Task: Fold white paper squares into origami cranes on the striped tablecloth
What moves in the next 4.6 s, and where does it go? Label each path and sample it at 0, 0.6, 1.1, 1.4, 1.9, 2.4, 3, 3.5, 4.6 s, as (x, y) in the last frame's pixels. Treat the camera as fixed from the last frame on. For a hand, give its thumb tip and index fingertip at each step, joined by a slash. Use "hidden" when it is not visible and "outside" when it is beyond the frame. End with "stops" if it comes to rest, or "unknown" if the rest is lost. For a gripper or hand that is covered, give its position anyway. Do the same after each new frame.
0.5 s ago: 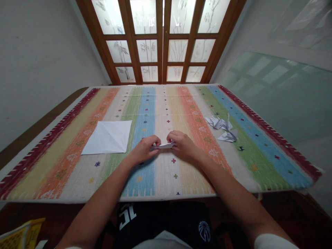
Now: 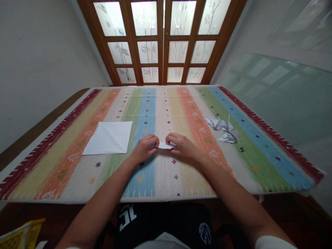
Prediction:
left hand: (154, 147)/(155, 149) (162, 150)/(161, 150) (158, 148)/(161, 150) (158, 148)/(162, 150) (160, 152)/(160, 151) (159, 150)/(159, 153) (157, 147)/(160, 149) (156, 147)/(158, 144) (157, 148)/(162, 150)
right hand: (170, 149)/(169, 148) (169, 145)/(167, 148) (169, 150)/(168, 153) (167, 156)/(168, 153) (168, 149)/(168, 150) (168, 148)/(168, 150) (168, 145)/(165, 145) (168, 146)/(163, 144) (170, 149)/(166, 146)

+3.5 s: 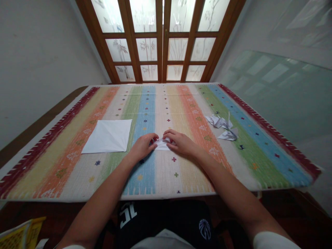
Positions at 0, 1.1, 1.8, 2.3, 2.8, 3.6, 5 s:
partly folded white paper crane: (162, 145) (165, 146) (166, 145) (165, 147) (165, 146) (165, 145) (166, 127)
left hand: (156, 145)/(158, 142) (157, 146)/(162, 148) (162, 149)/(162, 149) (164, 154)/(161, 150) (157, 148)/(162, 147) (163, 146)/(162, 143) (159, 135)/(152, 135)
right hand: (168, 144)/(163, 142) (169, 147)/(166, 144) (170, 147)/(169, 148) (171, 150)/(169, 149) (168, 151)/(166, 145) (170, 143)/(165, 142) (180, 129)/(180, 129)

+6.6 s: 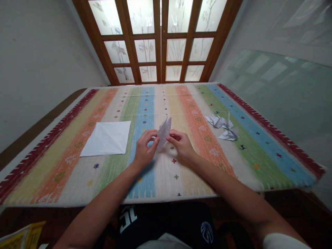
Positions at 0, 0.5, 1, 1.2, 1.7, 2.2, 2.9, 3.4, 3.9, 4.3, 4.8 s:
partly folded white paper crane: (164, 133) (164, 136) (162, 138) (163, 139) (162, 137) (159, 137) (158, 141) (163, 143) (163, 141) (161, 138) (157, 141)
left hand: (160, 137)/(161, 137) (161, 138)/(161, 139) (162, 138)/(162, 139) (163, 139)/(161, 139) (161, 138)/(157, 138) (159, 137)/(153, 135) (161, 138)/(162, 132) (163, 140)/(158, 127) (162, 140)/(155, 138) (159, 138)/(157, 136) (159, 138)/(158, 136)
right hand: (165, 138)/(163, 138) (165, 137)/(166, 134) (167, 138)/(165, 141) (167, 139)/(165, 140) (164, 138)/(166, 139) (161, 142)/(162, 139) (160, 144)/(161, 142) (164, 138)/(169, 135) (163, 140)/(172, 134) (160, 145)/(170, 137) (160, 149)/(164, 143)

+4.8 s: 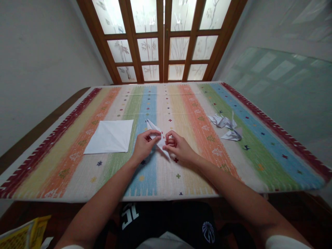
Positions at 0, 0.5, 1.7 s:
left hand: (162, 137)/(161, 135) (160, 140)/(164, 135) (166, 144)/(162, 139)

